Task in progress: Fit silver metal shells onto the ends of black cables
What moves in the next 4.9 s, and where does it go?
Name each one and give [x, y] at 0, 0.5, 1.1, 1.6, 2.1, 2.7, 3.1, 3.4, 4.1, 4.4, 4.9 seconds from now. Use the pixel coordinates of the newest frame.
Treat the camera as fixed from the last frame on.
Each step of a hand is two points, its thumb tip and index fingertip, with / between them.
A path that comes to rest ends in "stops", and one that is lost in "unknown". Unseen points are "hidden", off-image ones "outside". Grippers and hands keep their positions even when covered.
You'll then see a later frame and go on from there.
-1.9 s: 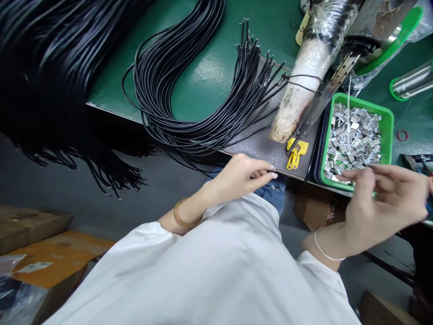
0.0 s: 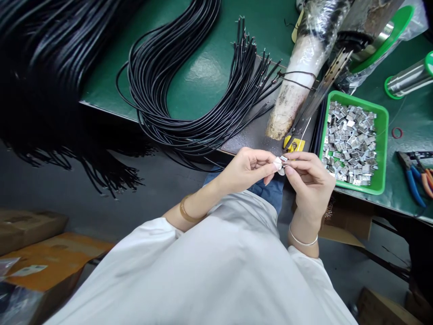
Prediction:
black cable: [267, 162] [263, 170] [261, 161] [262, 162] [263, 156] [264, 151] [265, 152] [264, 154] [264, 155] [265, 157] [275, 168]
silver metal shell: [284, 159] [290, 155] [289, 157] [295, 154] [284, 155] [289, 149] [288, 150] [287, 153] [289, 150] [289, 155] [292, 164]
left hand: [290, 171]/[277, 177] [285, 179]/[280, 177] [280, 165]/[277, 165] [279, 167]/[277, 168] [283, 158]/[281, 161] [284, 153]/[283, 155] [283, 153]/[282, 155] [282, 157]/[283, 158] [284, 156]/[281, 158] [284, 159]/[283, 161] [280, 170]/[287, 171]
right hand: [285, 167]/[286, 163] [294, 166]/[292, 163] [291, 167]/[293, 163] [293, 168]/[297, 165] [283, 170]/[286, 170] [287, 161]/[289, 161] [287, 159]/[288, 158] [305, 162]/[306, 158] [290, 160]/[293, 162] [294, 161]/[298, 167] [296, 161]/[301, 162]

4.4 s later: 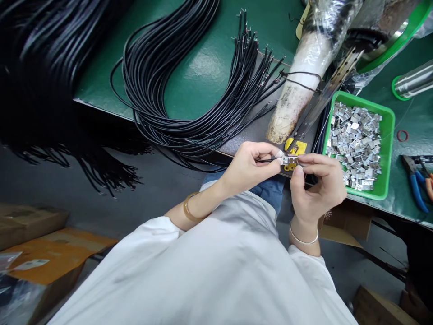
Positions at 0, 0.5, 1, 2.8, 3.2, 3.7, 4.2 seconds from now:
black cable: [265, 161] [275, 172] [261, 160] [261, 162] [262, 158] [264, 176] [250, 173]
silver metal shell: [290, 160] [292, 169] [288, 163] [286, 158] [289, 154] [284, 180] [281, 170]
left hand: [285, 164]/[284, 165] [280, 175]/[287, 175] [280, 165]/[279, 168] [280, 161]/[277, 168] [283, 157]/[280, 160] [275, 182]/[274, 185] [253, 131]/[252, 128]
right hand: [295, 165]/[298, 172] [297, 165]/[303, 167] [307, 173]/[315, 169] [294, 172]/[298, 172] [289, 164]/[292, 164] [326, 178]/[322, 184] [306, 194]/[307, 191]

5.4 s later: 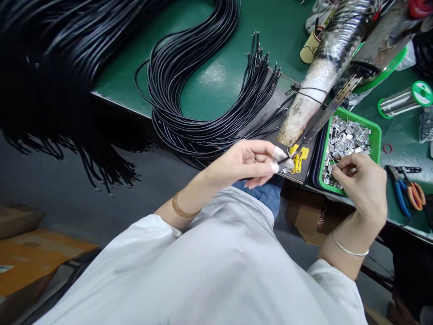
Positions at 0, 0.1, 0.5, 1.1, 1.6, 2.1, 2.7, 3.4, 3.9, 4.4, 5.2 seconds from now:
black cable: [279, 162] [274, 166] [273, 167] [276, 168] [275, 170] [274, 171] [271, 175] [271, 170] [270, 166] [269, 164] [267, 162]
silver metal shell: hidden hidden hidden [292, 164] [290, 166] [290, 166] [289, 167] [290, 165] [305, 167] [299, 170] [294, 165]
left hand: [281, 167]/[276, 160] [288, 176]/[283, 170] [290, 171]/[287, 172] [298, 178]/[285, 182] [299, 181]/[282, 184] [301, 185]/[287, 182] [293, 188]/[287, 182] [288, 176]/[285, 177] [295, 176]/[286, 175] [291, 173]/[284, 171] [291, 167]/[285, 168]
right hand: [335, 169]/[339, 171] [334, 169]/[338, 170] [332, 172]/[340, 178] [294, 175]/[295, 170] [294, 177]/[291, 173] [291, 177]/[291, 173] [291, 179]/[291, 177] [290, 175]/[292, 172] [303, 178]/[307, 175] [301, 178]/[306, 179] [296, 178]/[300, 179]

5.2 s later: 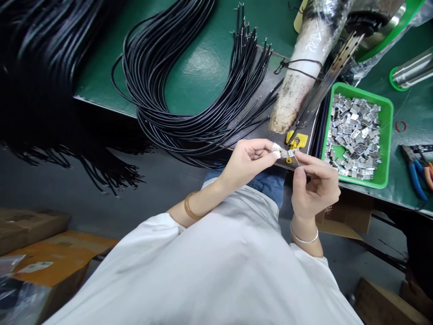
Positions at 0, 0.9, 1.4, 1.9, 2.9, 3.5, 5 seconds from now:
black cable: [261, 153] [265, 146] [267, 145] [267, 148] [265, 150] [265, 149] [261, 164]
silver metal shell: [291, 153] [289, 146] [293, 143] [291, 146] [289, 148] [289, 148] [289, 161]
left hand: [287, 157]/[281, 158] [287, 148]/[284, 150] [294, 144]/[284, 150] [288, 148]/[284, 152] [286, 149]/[283, 154] [285, 148]/[283, 155] [279, 169]/[279, 167]
right hand: [294, 168]/[298, 168] [289, 163]/[293, 165] [290, 163]/[292, 165] [291, 159]/[293, 159] [291, 159]/[293, 161] [291, 160]/[294, 163] [294, 163]/[293, 159]

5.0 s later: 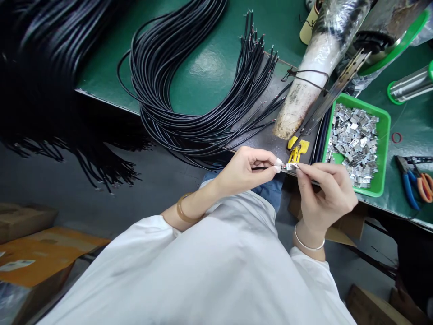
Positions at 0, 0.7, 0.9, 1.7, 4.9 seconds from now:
black cable: [263, 168] [266, 164] [263, 160] [265, 154] hidden
silver metal shell: [291, 167] [288, 164] [290, 158] [294, 151] hidden
left hand: [281, 175]/[281, 172] [286, 170]/[280, 171] [285, 161]/[282, 165] [284, 154]/[286, 156] [262, 161]/[258, 158]
right hand: [296, 169]/[296, 165] [290, 169]/[291, 170] [301, 166]/[304, 165] [291, 163]/[293, 163] [349, 196]/[353, 185]

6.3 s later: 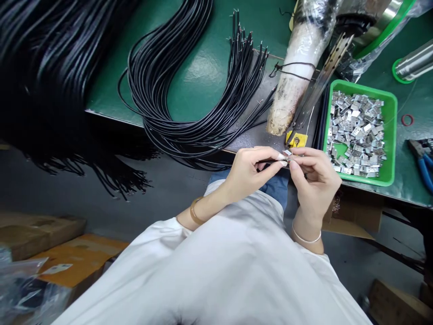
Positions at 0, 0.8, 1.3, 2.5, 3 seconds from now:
black cable: [267, 162] [260, 158] [262, 152] [261, 152] [265, 147]
silver metal shell: [288, 153] [289, 154] [286, 149] [286, 151] [292, 145]
left hand: [286, 165]/[285, 165] [283, 158]/[284, 158] [289, 153]/[282, 157] [285, 155]/[283, 158] [288, 148]/[282, 154]

